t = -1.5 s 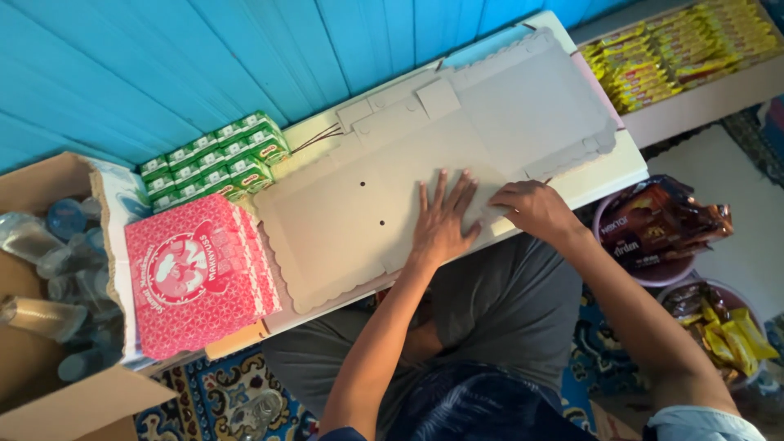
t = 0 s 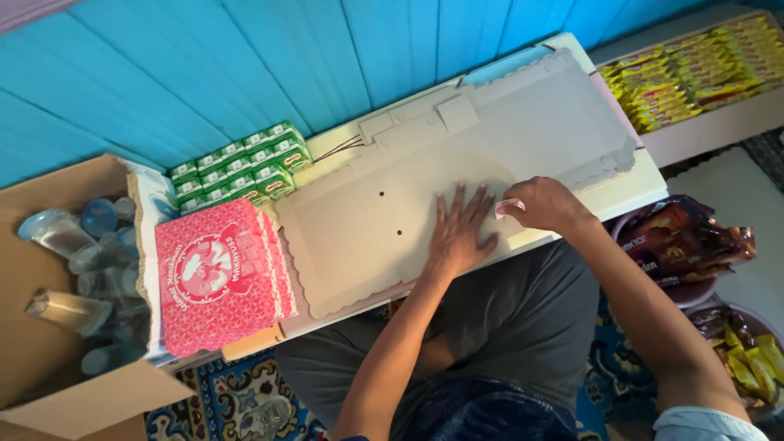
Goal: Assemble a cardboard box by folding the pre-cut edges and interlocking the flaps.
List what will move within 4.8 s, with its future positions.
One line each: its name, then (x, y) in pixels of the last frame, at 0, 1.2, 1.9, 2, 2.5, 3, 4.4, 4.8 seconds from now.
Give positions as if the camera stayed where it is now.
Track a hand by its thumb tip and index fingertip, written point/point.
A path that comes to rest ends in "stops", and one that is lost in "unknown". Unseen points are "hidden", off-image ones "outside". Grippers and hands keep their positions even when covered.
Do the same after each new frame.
left hand: (497, 237)/(494, 195) (497, 238)/(493, 196) (497, 242)/(493, 200) (498, 240)/(493, 198) (493, 242)/(490, 201) (496, 239)/(491, 221) (488, 230)/(481, 226) (485, 219)/(471, 210)
right hand: (505, 212)/(507, 207) (500, 211)/(500, 205) (527, 241)/(509, 224) (525, 237)/(510, 224) (505, 218)/(499, 199) (527, 224)/(520, 205) (519, 222)/(513, 209) (502, 210)/(515, 205)

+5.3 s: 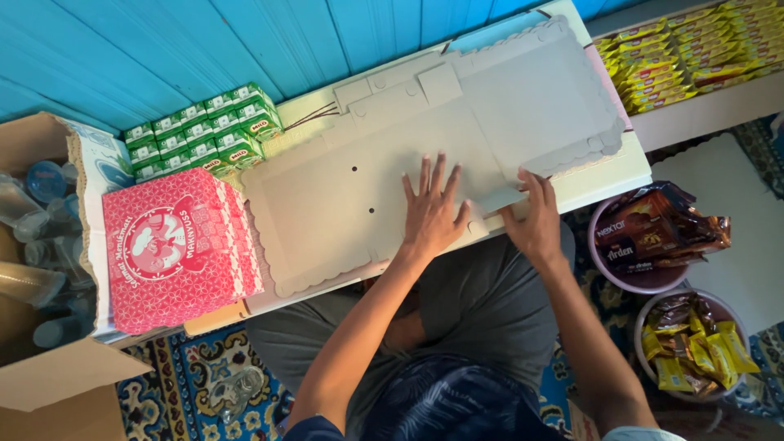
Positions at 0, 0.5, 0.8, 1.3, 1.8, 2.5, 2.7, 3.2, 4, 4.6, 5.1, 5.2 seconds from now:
left hand: (468, 203)/(460, 168) (467, 205)/(448, 167) (468, 205)/(449, 169) (467, 204)/(447, 168) (466, 206)/(447, 169) (467, 207)/(446, 169) (465, 205)/(446, 167) (466, 206)/(448, 168) (456, 227)/(444, 200) (435, 263)/(417, 226) (434, 257)/(414, 233) (434, 257)/(414, 235)
right hand: (502, 203)/(522, 169) (484, 241)/(508, 209) (469, 250)/(498, 203) (459, 251)/(483, 190) (455, 250)/(481, 188) (483, 205)/(478, 157) (493, 199)/(481, 182) (496, 203)/(490, 198) (495, 217)/(487, 193) (481, 248)/(463, 207) (477, 241)/(466, 210) (476, 243)/(465, 211)

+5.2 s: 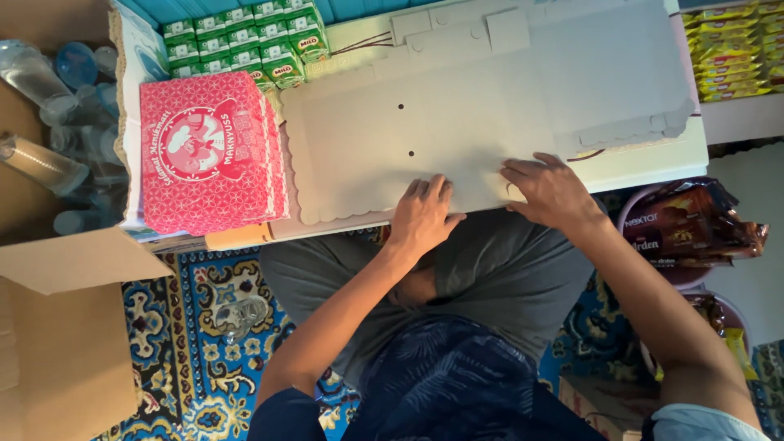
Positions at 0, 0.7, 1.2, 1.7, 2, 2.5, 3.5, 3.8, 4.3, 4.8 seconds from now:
left hand: (464, 216)/(447, 190) (476, 216)/(466, 186) (475, 201)/(465, 186) (471, 201)/(466, 186) (469, 200)/(465, 185) (468, 199)/(461, 185) (456, 193)/(466, 183) (453, 195)/(464, 183) (461, 193)/(467, 169) (449, 207)/(435, 144)
right hand: (509, 210)/(504, 175) (507, 203)/(501, 174) (516, 200)/(503, 169) (547, 183)/(530, 168) (532, 200)/(528, 175) (503, 190)/(497, 178) (497, 179)/(493, 178) (499, 183)/(495, 182) (492, 181)/(494, 178) (466, 202)/(461, 196)

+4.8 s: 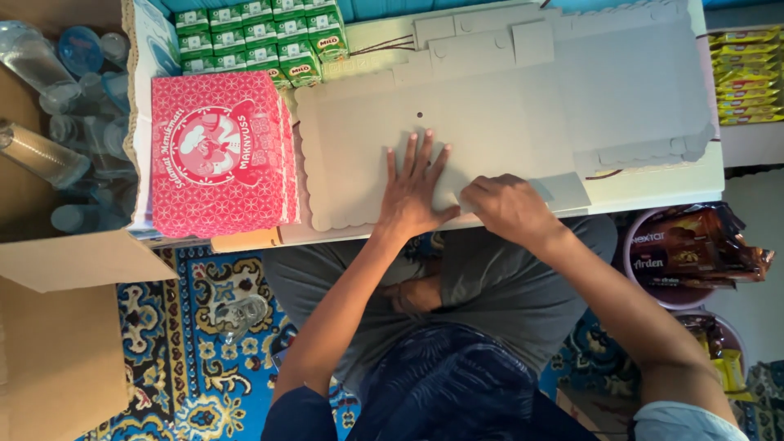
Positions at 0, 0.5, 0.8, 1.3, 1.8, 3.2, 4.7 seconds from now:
left hand: (458, 211)/(448, 147) (466, 213)/(448, 147) (463, 213)/(448, 147) (470, 203)/(475, 193) (465, 194)/(460, 193) (465, 191)/(465, 175) (463, 193)/(464, 173)
right hand: (474, 207)/(470, 201) (472, 196)/(475, 190) (472, 198)/(480, 195) (494, 201)/(498, 185) (536, 181)/(542, 179) (531, 188)/(534, 175) (520, 184)/(517, 170)

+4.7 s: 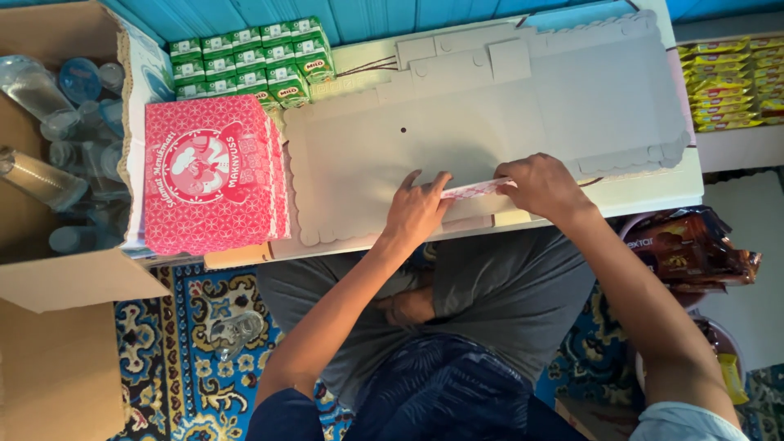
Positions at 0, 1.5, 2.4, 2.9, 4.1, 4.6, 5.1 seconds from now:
left hand: (448, 202)/(448, 182) (448, 216)/(428, 170) (452, 218)/(427, 170) (452, 218)/(428, 171) (448, 219)/(425, 172) (454, 228)/(452, 203) (449, 212)/(460, 204)
right hand: (504, 191)/(501, 178) (464, 198)/(464, 193) (488, 200)/(491, 196) (510, 192)/(513, 187) (520, 207)/(516, 184) (556, 191)/(570, 200) (548, 195)/(552, 208)

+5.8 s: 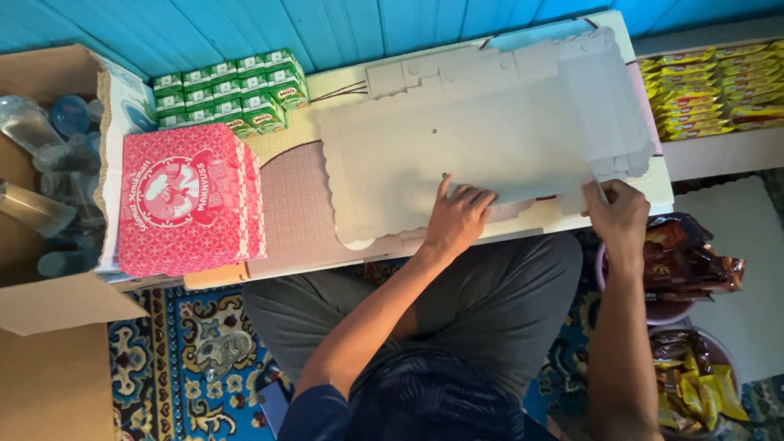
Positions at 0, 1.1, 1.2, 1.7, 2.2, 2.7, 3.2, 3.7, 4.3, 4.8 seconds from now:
left hand: (487, 205)/(492, 199) (447, 219)/(437, 194) (447, 219)/(437, 196) (454, 212)/(444, 197) (455, 207)/(444, 198) (465, 217)/(442, 176) stops
right hand: (588, 181)/(589, 205) (470, 225)/(469, 190) (470, 226)/(471, 192) (477, 219)/(476, 196) (478, 223)/(478, 197) (469, 193)/(475, 194) (467, 197)/(472, 195) (458, 206)/(465, 198) (476, 197)/(477, 190) (485, 190)/(487, 185)

